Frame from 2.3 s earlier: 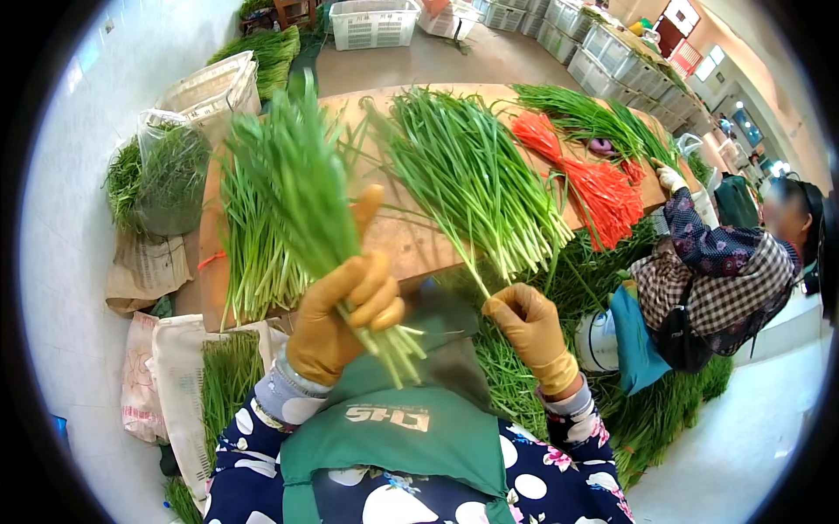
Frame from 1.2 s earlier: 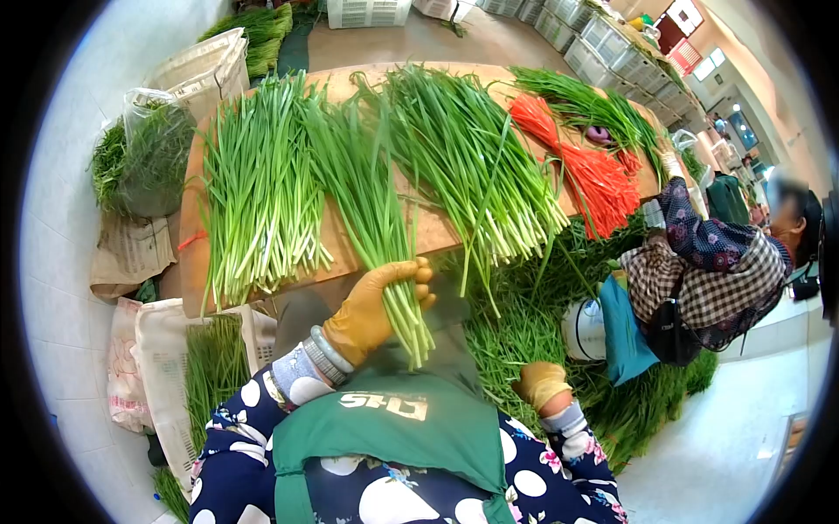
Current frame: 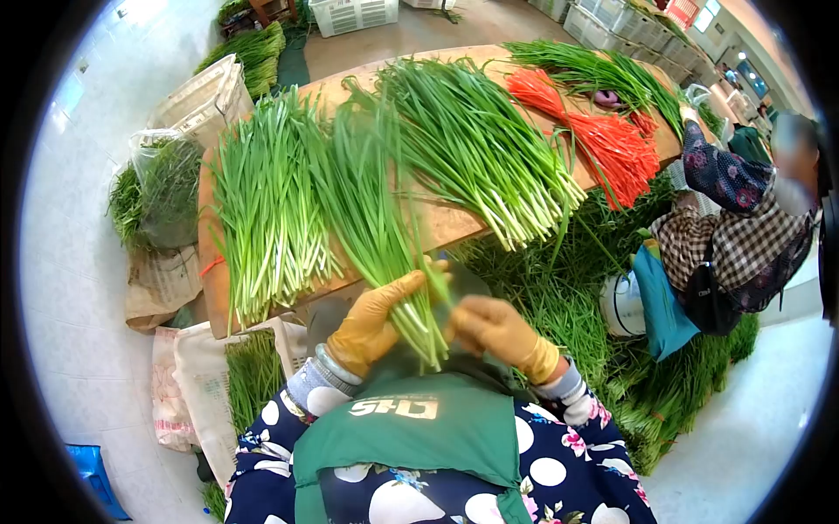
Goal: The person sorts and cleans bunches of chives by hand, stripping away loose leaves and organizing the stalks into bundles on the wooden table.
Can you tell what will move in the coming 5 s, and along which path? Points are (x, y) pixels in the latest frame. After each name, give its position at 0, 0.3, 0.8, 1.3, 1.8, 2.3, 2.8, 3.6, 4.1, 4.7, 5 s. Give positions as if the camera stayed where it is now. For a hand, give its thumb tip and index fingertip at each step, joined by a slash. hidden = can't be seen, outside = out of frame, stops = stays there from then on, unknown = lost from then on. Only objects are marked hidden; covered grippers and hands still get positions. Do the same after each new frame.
bunch of green chives: (376, 223) (364, 222) (370, 220) (376, 230) (383, 233) (384, 234) (381, 231) (366, 213) (392, 229) (386, 227) (365, 221)
left hand: (412, 272)/(429, 263) (384, 247)/(417, 230) (401, 261)/(416, 256) (417, 279)/(429, 270) (428, 286)/(439, 273) (432, 283)/(440, 278) (413, 278)/(438, 260) (392, 251)/(419, 236) (436, 284)/(448, 275) (434, 273)/(445, 261) (420, 264)/(430, 252)
right hand: (455, 312)/(450, 329) (482, 281)/(494, 273) (508, 247)/(516, 253) (494, 298)/(480, 312) (468, 322)/(454, 347) (457, 304)/(459, 308) (494, 302)/(492, 293) (516, 228)/(525, 225) (459, 317)/(454, 348) (451, 288)/(450, 285) (502, 338)/(512, 340)

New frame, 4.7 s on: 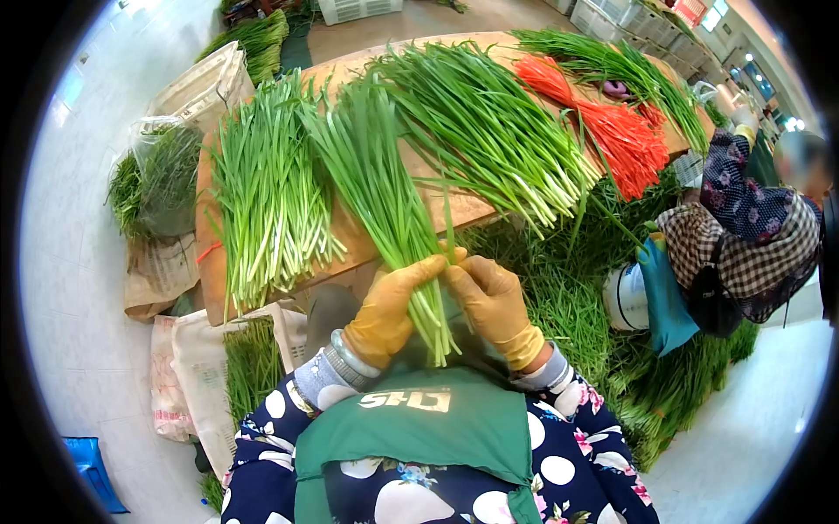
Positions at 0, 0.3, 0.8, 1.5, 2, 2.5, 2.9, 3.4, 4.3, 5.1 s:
bunch of green chives: (389, 210) (367, 204) (368, 213) (369, 215) (368, 222) (389, 220) (385, 215) (400, 205) (407, 212) (401, 213)
left hand: (439, 259)/(451, 247) (424, 250)/(435, 238) (398, 243)/(423, 228) (401, 248)/(417, 242) (408, 264)/(422, 253) (429, 259)/(438, 252) (420, 257)/(437, 240) (453, 254)/(459, 248) (452, 256)/(464, 251) (439, 258)/(453, 242)
right hand: (457, 275)/(455, 272) (508, 329)/(517, 332) (527, 214)/(536, 210) (543, 183)/(549, 180) (498, 240)/(491, 240) (459, 317)/(468, 312) (493, 232)/(504, 225) (478, 258)/(475, 262) (488, 298)/(490, 287) (557, 300)/(561, 282)

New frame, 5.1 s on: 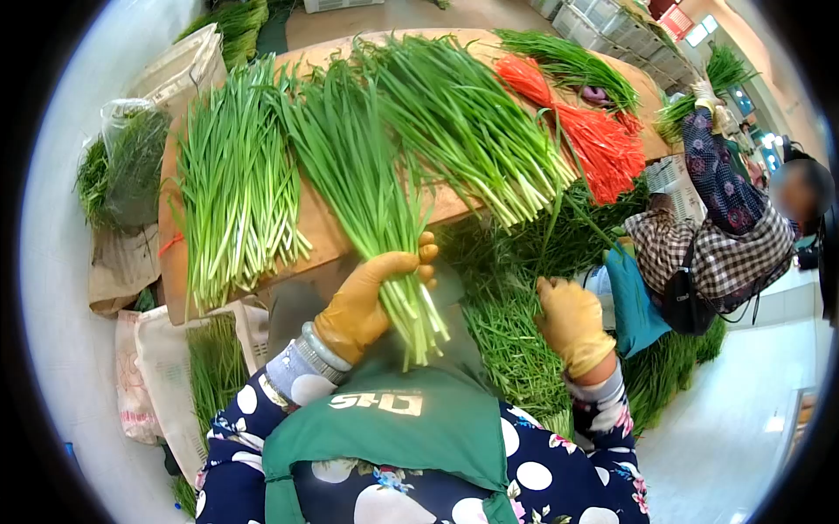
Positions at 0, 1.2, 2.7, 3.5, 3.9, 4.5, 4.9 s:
bunch of green chives: (371, 210) (363, 214) (346, 201) (368, 212) (326, 178) (317, 184) (399, 171)
left hand: (410, 258)/(424, 242) (412, 262)/(423, 260) (375, 247)/(392, 228) (397, 253)/(419, 229) (353, 236)/(385, 188) (341, 240)/(369, 192) (427, 295)/(435, 267)
right hand: (529, 303)/(533, 284) (447, 326)/(448, 310) (519, 221)/(527, 221) (432, 327)/(452, 332) (472, 243)/(484, 241) (484, 282)/(490, 278) (460, 322)/(459, 255)

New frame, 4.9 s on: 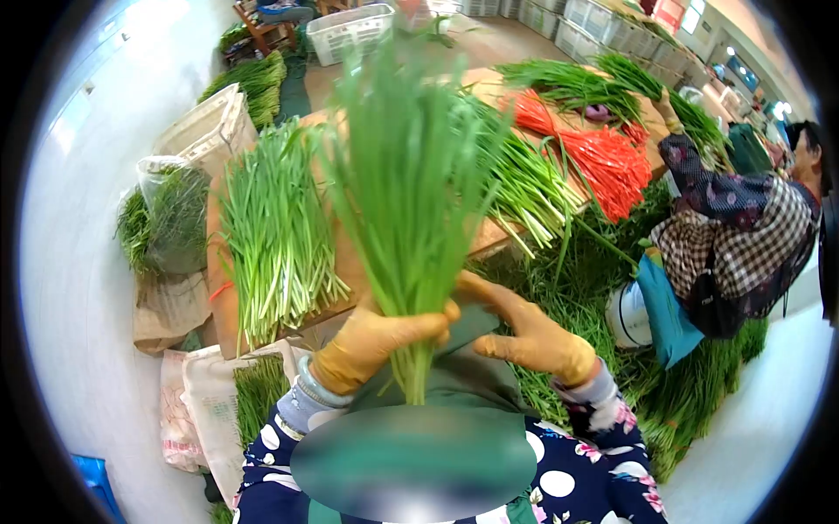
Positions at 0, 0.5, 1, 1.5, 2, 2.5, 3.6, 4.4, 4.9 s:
bunch of green chives: (409, 223) (396, 119) (417, 103) (408, 84) (230, 214) (261, 235) hidden hidden hidden
left hand: (440, 322)/(448, 299) (423, 261)/(422, 195) (411, 210)/(416, 178) (408, 194)/(419, 164) (230, 199)/(251, 200) (253, 229)/(243, 243) (120, 225)/(169, 217) (331, 397)/(353, 383) (244, 364)/(226, 334)
right hand: (475, 345)/(473, 287) (357, 90)/(345, 65) (387, 144)/(388, 121) (384, 126)/(382, 105) (205, 151)/(210, 151) (238, 194)/(260, 189) (226, 289)/(216, 279) (541, 355)/(536, 352) (355, 301)/(337, 281)

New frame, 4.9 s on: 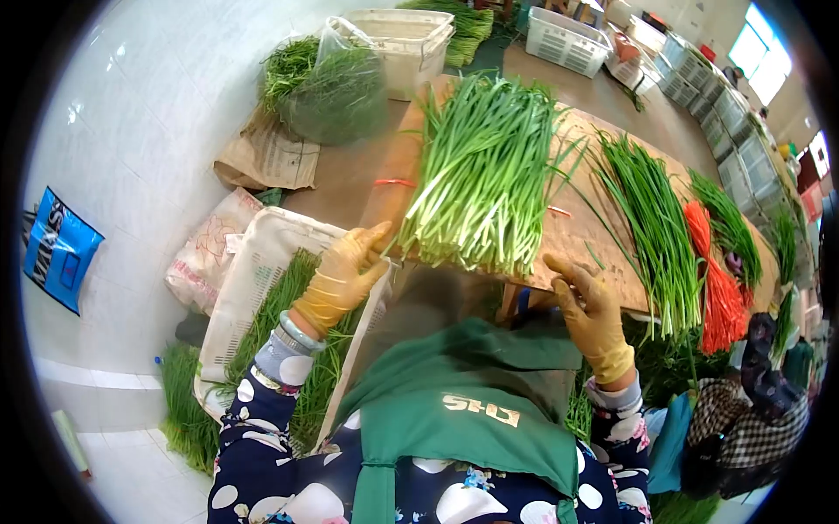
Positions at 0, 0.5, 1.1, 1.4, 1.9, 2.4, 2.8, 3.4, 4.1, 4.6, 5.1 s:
pile of cleaned chives: (482, 177) (482, 177) (495, 157) (538, 163) (580, 195) stops
small bunch of green chives: hidden hidden hidden hidden hidden (637, 281) (645, 297) (631, 287) (646, 293) (630, 292) (618, 297)
left hand: (385, 266)/(390, 227) (377, 221)/(389, 210) (486, 187)/(487, 146) (520, 180)/(538, 139) (515, 213)/(529, 192) (582, 260)/(596, 252) (591, 320)/(587, 326) (603, 302)/(605, 313) (616, 315)/(621, 330) (615, 315)/(622, 324) (600, 327)/(606, 330)
right hand: (560, 288)/(554, 263) (547, 231)/(549, 211) (476, 230)/(506, 200) (491, 241)/(518, 207) (667, 322)/(674, 333) (641, 346)/(631, 357) (652, 348)/(654, 351) (613, 336)/(612, 343) (612, 359)/(598, 380) (616, 391)/(609, 384) (597, 354)/(581, 353)

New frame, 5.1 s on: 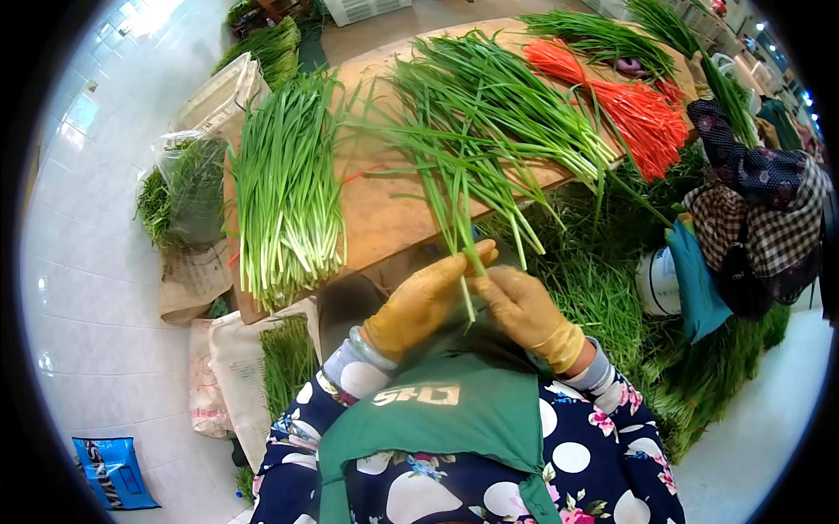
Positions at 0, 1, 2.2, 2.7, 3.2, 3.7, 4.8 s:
small bunch of green chives: (450, 216) (439, 209) (426, 197) (416, 203) (403, 198) (369, 134) (382, 187)
left hand: (458, 256)/(486, 247) (446, 227)/(487, 227) (459, 242)/(477, 237) (439, 236)/(461, 235) (435, 230)/(464, 221) (409, 191)/(444, 172) (412, 221)/(435, 208)
right hand: (482, 282)/(473, 287) (551, 259)/(564, 258) (475, 264)/(479, 262) (573, 331)/(584, 328) (511, 252)/(516, 256) (575, 172)/(586, 161) (582, 172)/(594, 170)

